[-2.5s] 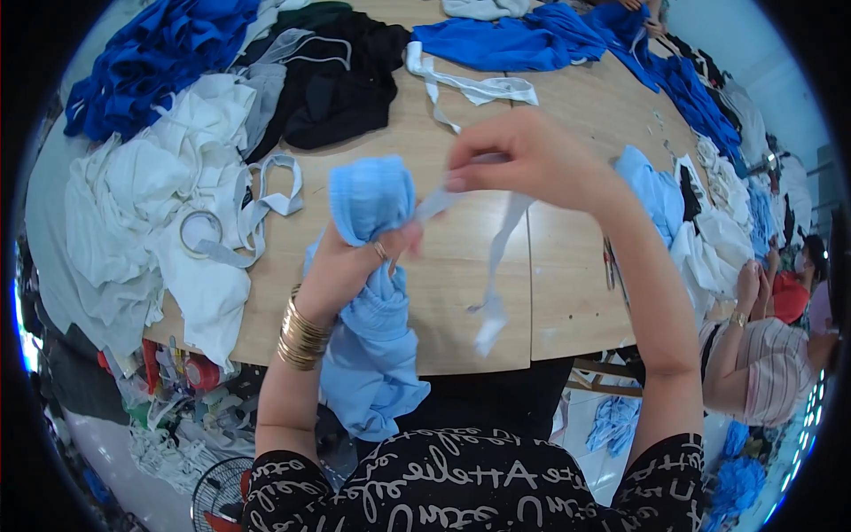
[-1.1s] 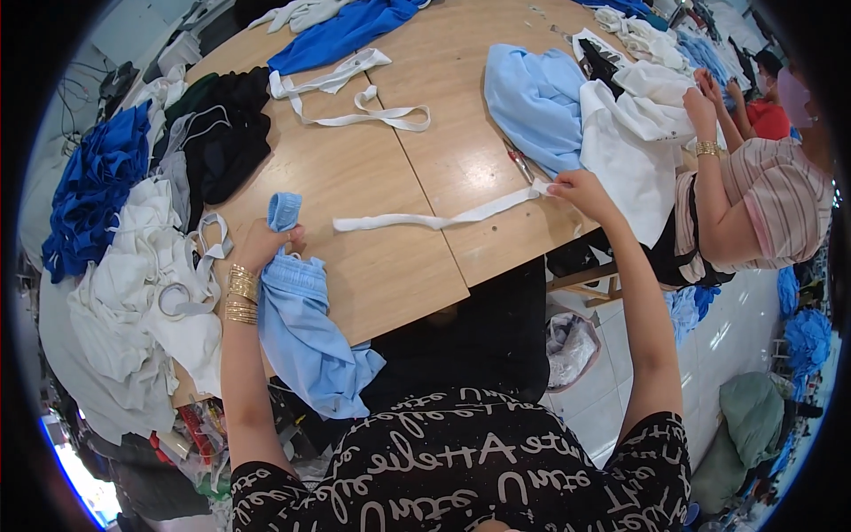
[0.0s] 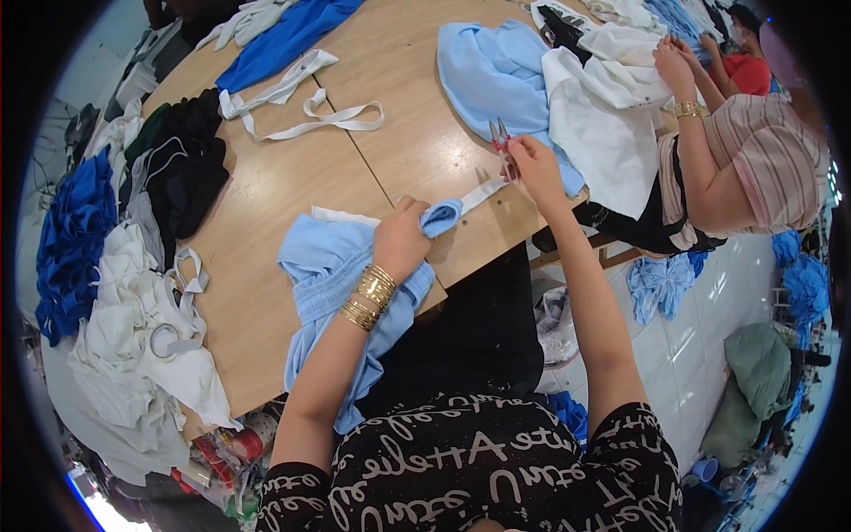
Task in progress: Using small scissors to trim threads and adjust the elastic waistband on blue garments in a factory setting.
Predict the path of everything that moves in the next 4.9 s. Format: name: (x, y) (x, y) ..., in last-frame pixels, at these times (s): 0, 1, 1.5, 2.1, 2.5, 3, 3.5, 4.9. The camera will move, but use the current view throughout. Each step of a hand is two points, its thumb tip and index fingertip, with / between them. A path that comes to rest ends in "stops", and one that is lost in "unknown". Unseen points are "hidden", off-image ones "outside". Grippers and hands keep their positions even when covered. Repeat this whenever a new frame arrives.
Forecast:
light blue shorts: (339, 286) (364, 298) (359, 300) (261, 271) stops
white fabric strip: (476, 197) (442, 213) (436, 205) (426, 193) (424, 193) (423, 194) (425, 200) (379, 227)
small red thread scissors: (503, 146) (438, 235) (441, 231) (438, 222) (437, 224) (435, 224) (430, 224) (429, 230)
left hand: (436, 225)/(428, 210) (426, 224)/(421, 222) (425, 217)/(423, 215) (411, 205)/(404, 189) (416, 208)/(412, 204) (414, 210)/(409, 207) (414, 217)/(409, 214) (392, 227)/(395, 230)
right hand: (513, 141)/(509, 148) (440, 220)/(444, 253) (442, 216)/(449, 250) (436, 202)/(444, 237) (434, 205)/(441, 239) (430, 204)/(441, 238) (427, 205)/(441, 235) (410, 209)/(430, 240)

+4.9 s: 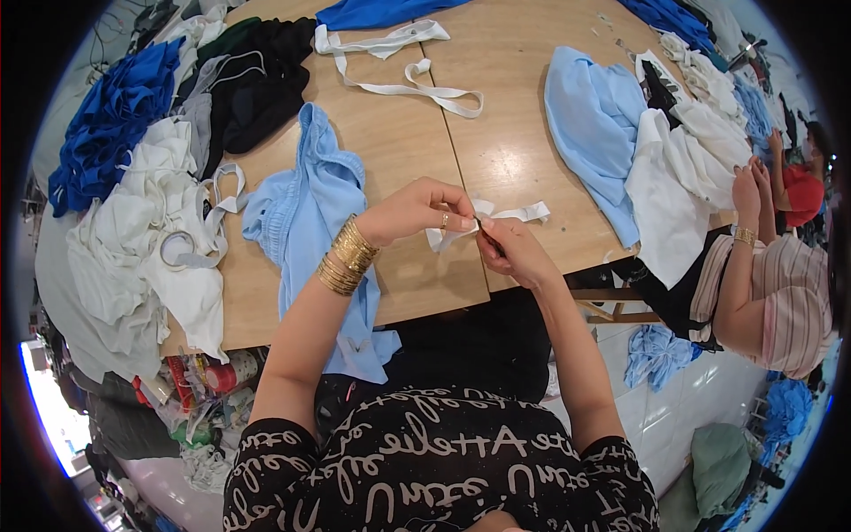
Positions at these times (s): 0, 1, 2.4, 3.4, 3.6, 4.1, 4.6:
light blue shorts: (310, 226) (326, 218) (512, 268) (512, 284) (504, 284) (499, 277) (499, 279)
white fabric strip: (472, 219) (559, 181) stops
small red thread scissors: (485, 234) (548, 162) stops
left hand: (470, 221)/(470, 225) (286, 93)/(300, 75) (447, 186)/(456, 147) (477, 284)/(473, 228) (490, 279)/(478, 238) (436, 249)/(436, 218) (430, 259)/(425, 223)
right hand: (487, 210)/(495, 245) (402, 210)/(407, 175) (633, 164)/(637, 147) (610, 323)/(592, 215) (599, 311)/(578, 232) (609, 299)/(577, 251) (610, 294)/(582, 260)

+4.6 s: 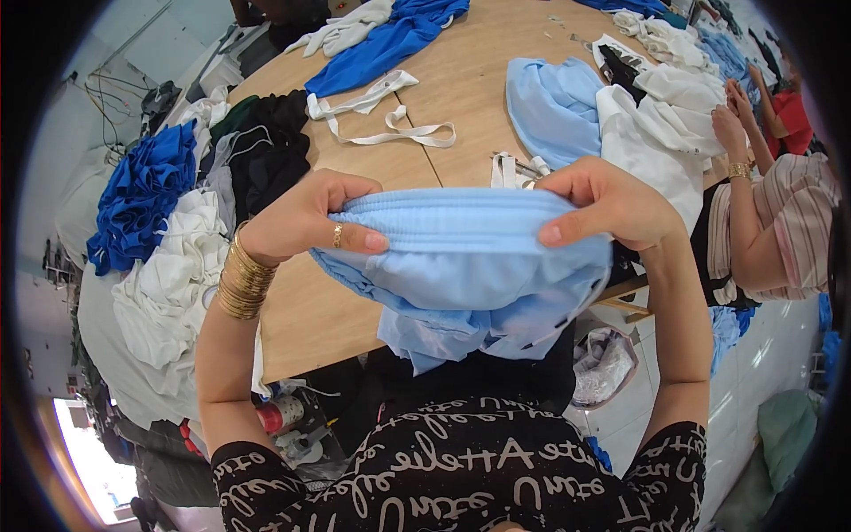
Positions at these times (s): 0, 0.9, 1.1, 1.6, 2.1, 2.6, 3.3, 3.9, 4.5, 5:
light blue shorts: (468, 266) (504, 258) (502, 261) (503, 267) (504, 266) (495, 263) (495, 253) (502, 248) (498, 252) (500, 255)
left hand: (384, 247)/(387, 227) (468, 228)/(468, 225) (447, 204)/(447, 208) (469, 215)/(466, 211) (462, 211)/(465, 213) (464, 212)/(458, 203) (446, 179)/(451, 177) (436, 148)/(449, 156) (426, 151)/(454, 151) (448, 164)/(460, 163)
right hand: (543, 242)/(522, 226) (509, 169)/(494, 173) (514, 176)/(499, 180) (514, 213)/(496, 189) (510, 213)/(494, 191) (516, 200)/(497, 185) (503, 180)/(502, 179) (497, 173)/(493, 171) (492, 167)/(485, 177) (490, 160)/(485, 186)

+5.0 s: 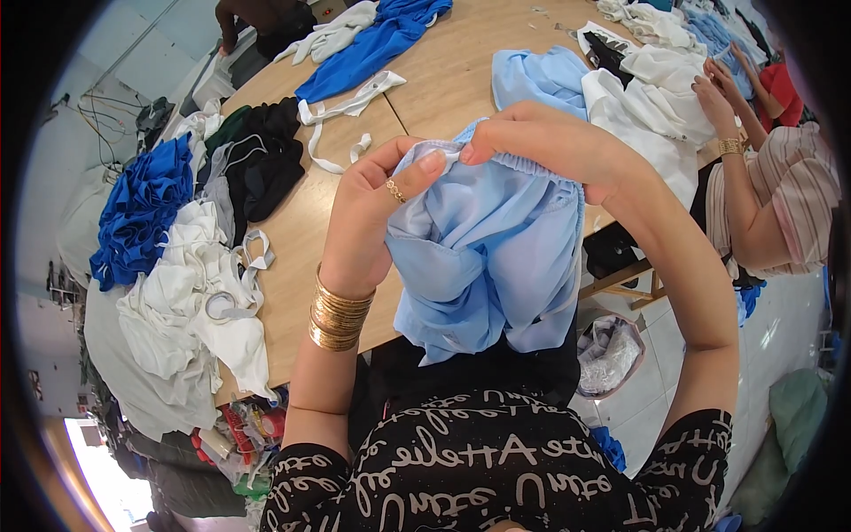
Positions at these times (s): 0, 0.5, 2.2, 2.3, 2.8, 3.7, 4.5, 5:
light blue shorts: (487, 239) (486, 242) (474, 270) (463, 276) (461, 280) (456, 296) (454, 308) (469, 313)
white fabric strip: hidden hidden (485, 168) (485, 168) (485, 168) (442, 192) hidden hidden
left hand: (429, 154)/(441, 152) (428, 155)/(441, 154) (444, 245)/(459, 224) (450, 235)/(463, 223) (472, 309)/(464, 236) (451, 256)/(460, 264) (439, 252)/(441, 221) (462, 258)/(467, 243)
right hand: (470, 147)/(468, 173) (470, 149)/(463, 174) (502, 231)/(506, 215) (496, 199)/(499, 183) (479, 289)/(492, 279) (454, 197)/(459, 197) (448, 232)/(438, 240) (472, 247)/(470, 238)

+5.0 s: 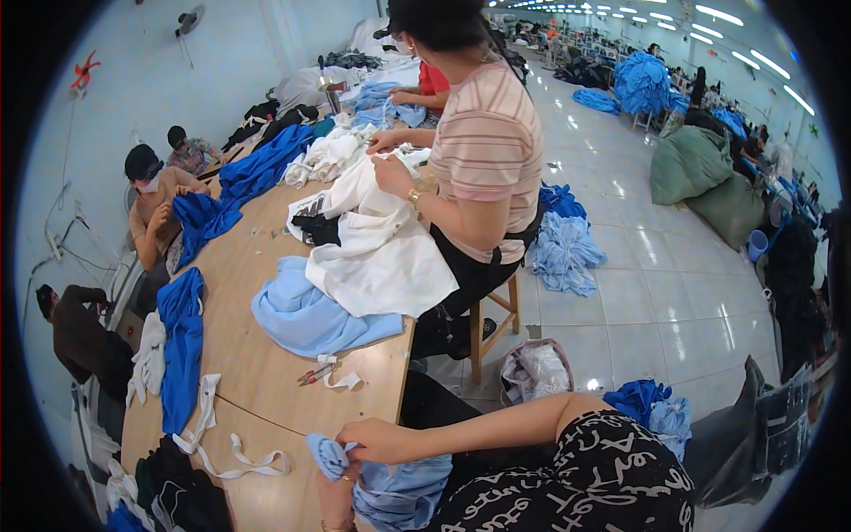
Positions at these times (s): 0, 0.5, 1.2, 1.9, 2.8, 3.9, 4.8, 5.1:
light blue shorts: (392, 485) (398, 489) (392, 482) (389, 486) (413, 487) (411, 489) stops
white fabric strip: hidden hidden hidden (326, 443) (344, 463) stops
left hand: (351, 464)/(345, 452) (361, 464)/(354, 454) (333, 452)/(342, 444) (323, 443)/(326, 447) (361, 470)/(366, 469) (358, 471)/(362, 477) (351, 474)/(358, 471) (352, 468)/(357, 467)
right hand: (344, 455)/(339, 451) (367, 478)/(361, 472) (355, 458)/(339, 448) (349, 456)/(337, 448) (348, 467)/(358, 468) (371, 473)/(368, 466) (365, 467)/(359, 461) (369, 464)/(365, 456)

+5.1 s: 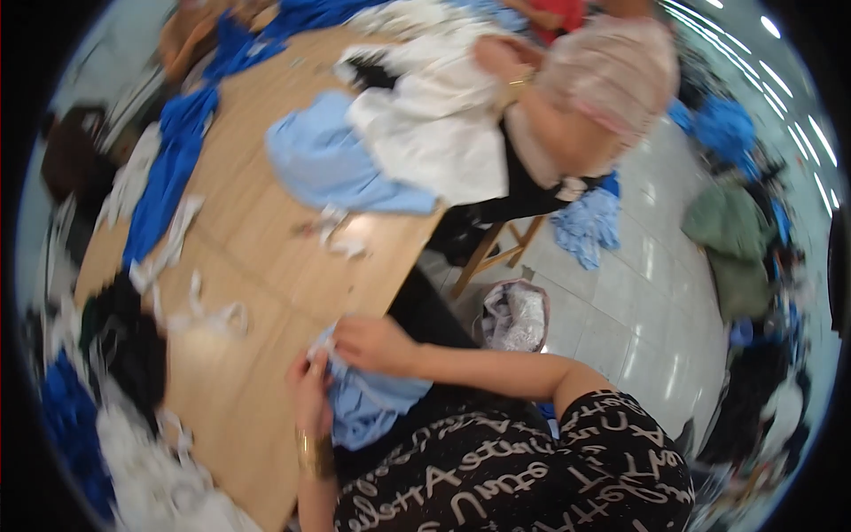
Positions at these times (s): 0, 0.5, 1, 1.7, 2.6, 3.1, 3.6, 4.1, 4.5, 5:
light blue shorts: (370, 396) (367, 377) (367, 378) (354, 385) (418, 364) (423, 359) (438, 356) (427, 354) (440, 348) (436, 351)
white fabric strip: (323, 348) (358, 348) (362, 350) (333, 366) hidden hidden (387, 411) (362, 354) (376, 349) hidden
left hand: (321, 349)/(326, 349) (351, 350)/(349, 348) (358, 356)/(358, 355) (274, 376)/(300, 399) (349, 437)/(349, 426) (341, 405)/(341, 397) (380, 403)/(383, 400) (357, 376)/(351, 379) (382, 369)/(356, 392) (365, 374)/(354, 387)
right hand: (342, 350)/(341, 340) (369, 339)/(374, 333) (368, 352)/(383, 343) (340, 249)/(360, 264) (360, 430)/(361, 432) (375, 447)/(368, 438) (371, 374)/(377, 366) (388, 381)/(387, 375) (388, 380)/(379, 376) (372, 382)/(378, 376)

